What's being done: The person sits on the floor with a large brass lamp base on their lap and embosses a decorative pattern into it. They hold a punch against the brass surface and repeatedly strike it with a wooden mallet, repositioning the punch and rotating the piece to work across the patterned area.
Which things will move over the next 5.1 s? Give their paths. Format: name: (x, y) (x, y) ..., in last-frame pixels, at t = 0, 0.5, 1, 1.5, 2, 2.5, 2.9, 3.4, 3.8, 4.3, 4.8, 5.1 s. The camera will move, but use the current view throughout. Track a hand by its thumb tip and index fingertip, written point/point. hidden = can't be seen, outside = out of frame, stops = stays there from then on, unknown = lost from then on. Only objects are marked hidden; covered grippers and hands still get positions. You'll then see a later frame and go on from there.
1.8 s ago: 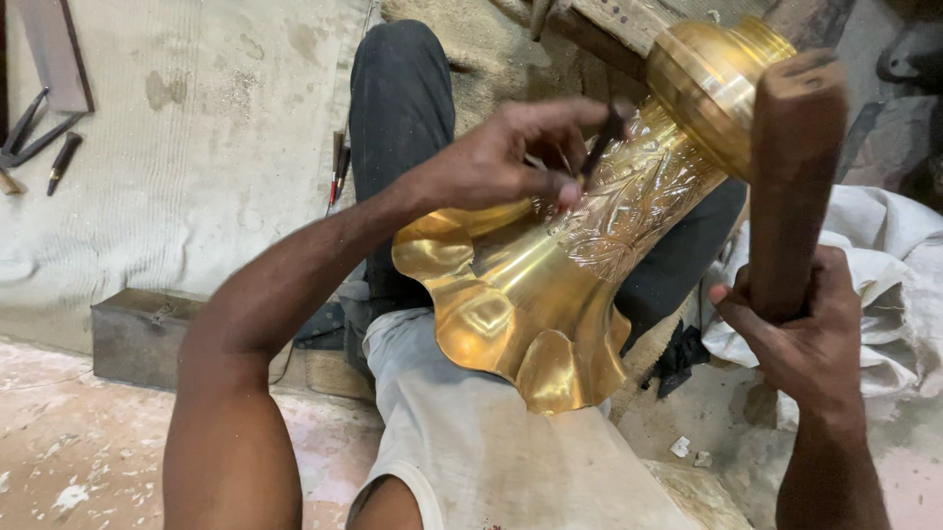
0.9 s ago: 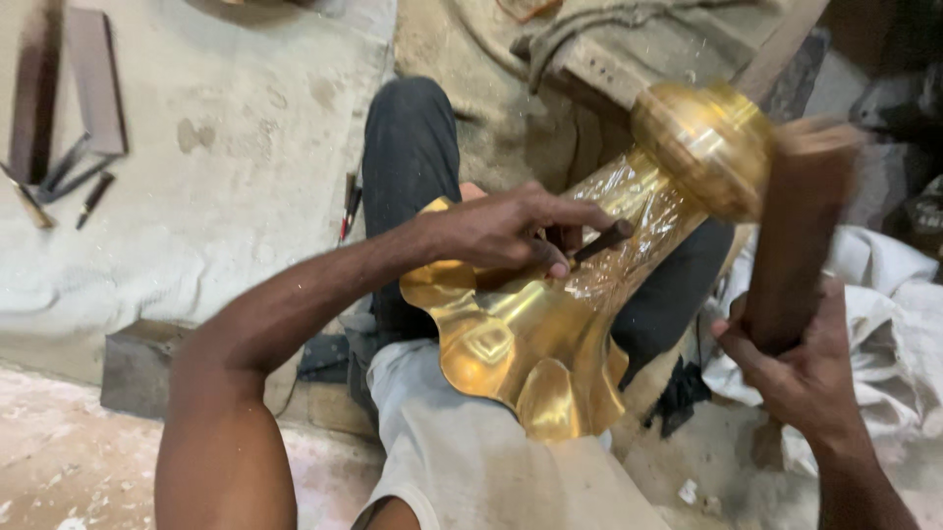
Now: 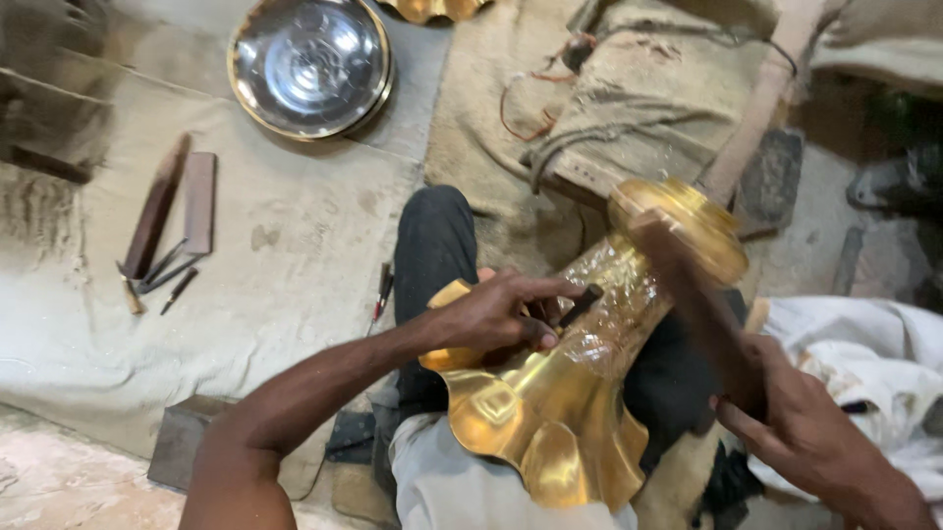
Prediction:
dark metal punch: (578, 309) (571, 333) (579, 347) (557, 297) (549, 304) (533, 297) (527, 298) (526, 296) (525, 296) (526, 299) (524, 302) (526, 307)
wooden mallet stick: (704, 315) (673, 358) (707, 375) (709, 309) (660, 287) (641, 260) (641, 286) (642, 230) (641, 252) (625, 259) (624, 266) (632, 287)
left hand: (554, 345)/(583, 293) (549, 358)/(591, 310) (538, 362)/(593, 332) (555, 338)/(563, 273) (551, 338)/(559, 274) (539, 342)/(542, 282) (532, 339)/(534, 281) stops
right hand: (721, 409)/(734, 353) (721, 440)/(729, 388) (712, 451)/(732, 399) (734, 397)/(762, 340) (749, 343)/(738, 280) (752, 331)/(737, 284) (749, 328)/(725, 291) (738, 331)/(724, 292) (740, 330)/(728, 300) (726, 340)/(715, 302) (722, 351)/(713, 295) (725, 351)/(715, 292)

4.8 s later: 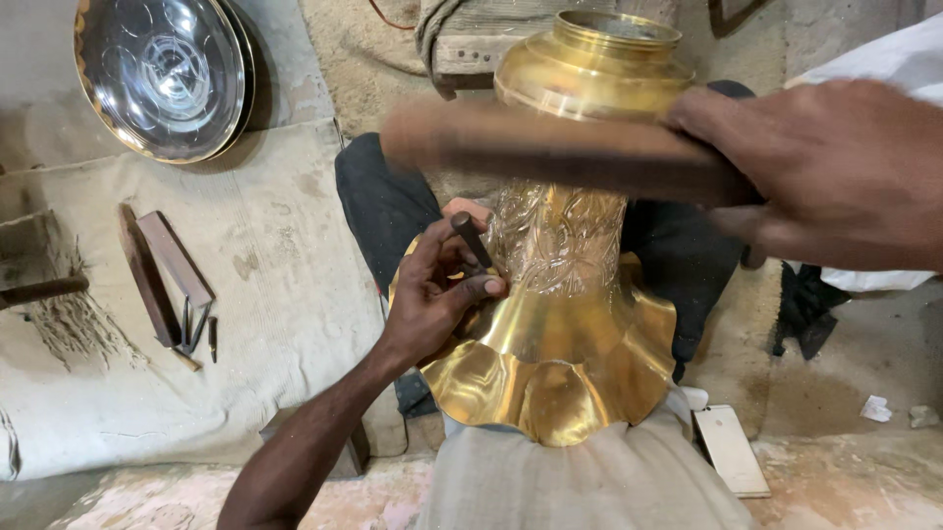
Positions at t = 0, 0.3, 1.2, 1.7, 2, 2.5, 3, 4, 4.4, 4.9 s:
dark metal punch: (474, 243) (479, 248) (484, 248) (493, 251) (501, 255) (535, 243) (555, 255) (560, 251) (560, 250) (561, 243)
wooden mallet stick: (567, 152) (584, 174) (599, 132) (616, 193) (635, 205) (714, 203) (763, 206) (747, 201) (736, 209) (726, 202)
left hand: (497, 285)/(481, 226) (499, 282)/(483, 220) (501, 290)/(496, 228) (506, 299)/(508, 229) (505, 300)/(513, 233) (523, 281)/(550, 220) (518, 267)/(565, 228) (541, 284)/(580, 224) (535, 282)/(576, 227) (540, 281)/(577, 217)
right hand: (716, 208)/(688, 138) (718, 207)/(688, 134) (731, 229)/(710, 153) (748, 239)/(727, 173) (753, 263)/(734, 198) (744, 284)/(779, 218) (769, 264)/(802, 226) (761, 259)/(794, 235) (763, 262)/(802, 215) (762, 257)/(790, 214)

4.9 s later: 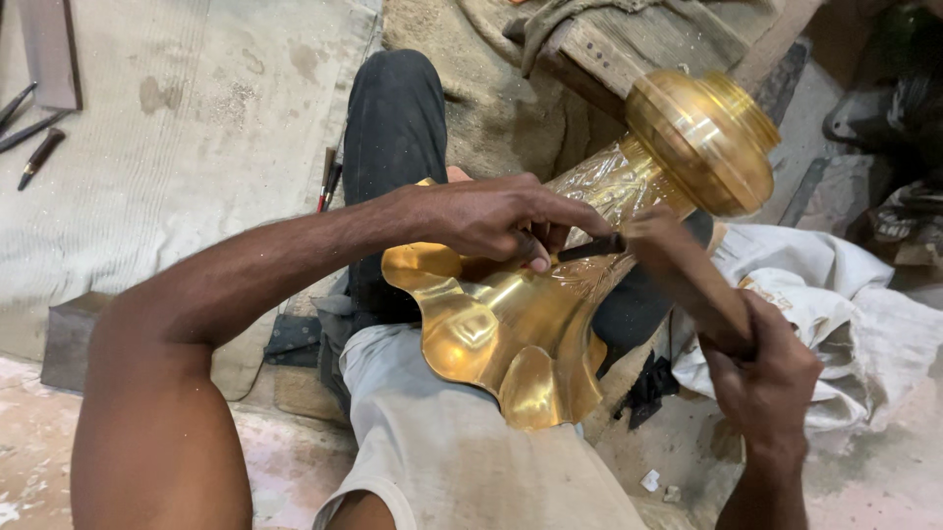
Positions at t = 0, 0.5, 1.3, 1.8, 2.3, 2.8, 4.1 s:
brass lamp base: (582, 247) (582, 247) (582, 247) (582, 247) (582, 247) (582, 247) (562, 249)
dark metal punch: (589, 249) (588, 242) (580, 243) (578, 242) (575, 245) (639, 242) (499, 189)
wooden mallet stick: (693, 280) (715, 281) (807, 246) (727, 263) (671, 273) (763, 262) (731, 347)
left hand: (551, 272)/(615, 233) (550, 273)/(613, 228) (542, 273)/(602, 228) (539, 274)/(597, 225) (534, 280)/(593, 229) (558, 298)/(638, 243) (512, 262)/(519, 193)
right hand: (697, 331)/(734, 307) (698, 324)/(738, 302) (683, 320)/(705, 305) (687, 317)/(707, 304) (682, 321)/(712, 304) (677, 309)/(702, 307) (624, 313)/(654, 313)

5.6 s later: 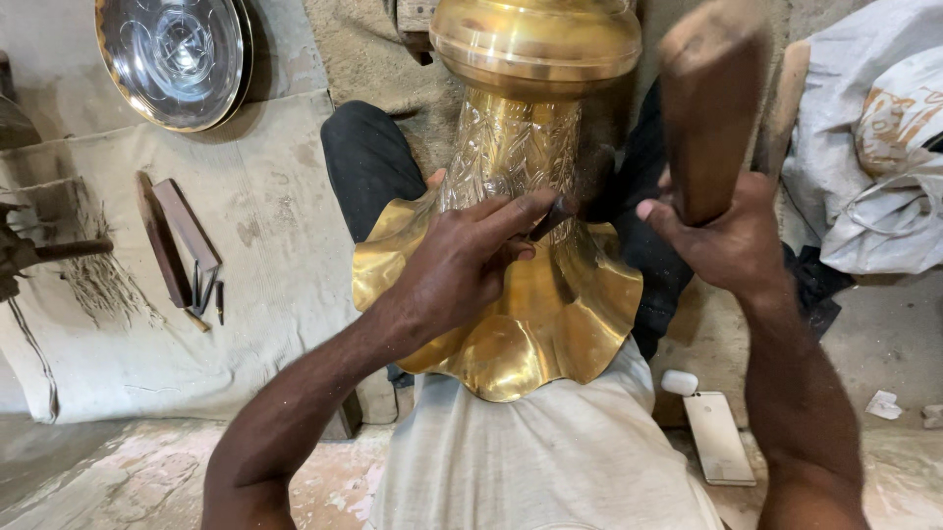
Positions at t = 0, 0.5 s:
wooden mallet stick: (710, 115) (624, 163)
left hand: (512, 249)/(556, 190) (533, 250)/(535, 189)
right hand: (654, 215)/(665, 183) (680, 189)/(672, 146)

